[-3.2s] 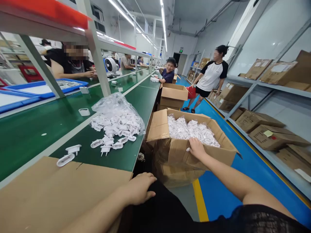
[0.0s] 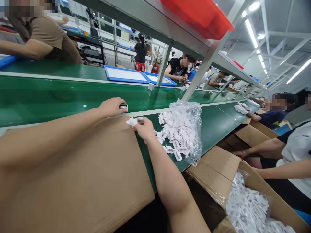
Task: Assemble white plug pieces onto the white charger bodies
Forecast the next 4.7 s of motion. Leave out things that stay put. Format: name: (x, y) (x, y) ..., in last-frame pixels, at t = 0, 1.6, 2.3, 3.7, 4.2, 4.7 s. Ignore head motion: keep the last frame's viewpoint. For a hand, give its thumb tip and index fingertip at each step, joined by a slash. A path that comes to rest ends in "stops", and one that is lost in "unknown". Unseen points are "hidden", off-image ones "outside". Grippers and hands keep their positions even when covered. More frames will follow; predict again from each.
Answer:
white plug piece: (132, 122) (120, 130) (94, 133) outside stops
white charger body: (123, 107) (103, 131) (80, 134) outside stops
left hand: (127, 110)/(125, 107) (119, 136)/(120, 130) (118, 139)/(121, 130) unknown
right hand: (131, 123)/(132, 121) (127, 131)/(124, 127) (123, 133)/(116, 130) (132, 129)/(134, 120) (125, 132)/(131, 124) (132, 125)/(142, 110)

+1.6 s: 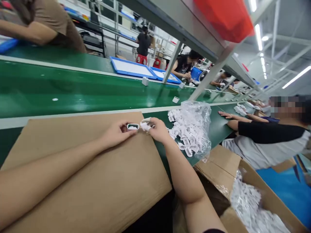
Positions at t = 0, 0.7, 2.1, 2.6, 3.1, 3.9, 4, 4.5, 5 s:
white plug piece: (145, 127) (128, 129) (36, 91) stops
white charger body: (133, 127) (121, 130) (82, 99) stops
white charger body: (176, 100) (176, 100) (176, 100) (176, 100) (176, 100) (176, 100) (176, 100) (136, 102) (138, 124)
right hand: (143, 127)/(140, 123) (141, 129)/(134, 125) (147, 125)/(148, 116) (141, 128)/(146, 120) (148, 121)/(156, 107) (150, 118)/(152, 112) (146, 121)/(146, 117) (149, 123)/(146, 117) (144, 120)/(145, 116)

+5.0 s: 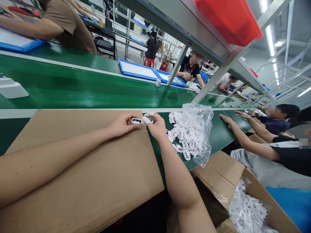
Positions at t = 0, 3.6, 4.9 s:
white plug piece: (147, 120) hidden (83, 94)
white charger body: (137, 121) (114, 98) (83, 100)
left hand: (141, 126)/(140, 120) (137, 107)/(139, 103) (142, 125)/(144, 118)
right hand: (144, 119)/(145, 115) (144, 122)/(148, 117) (154, 121)/(159, 118)

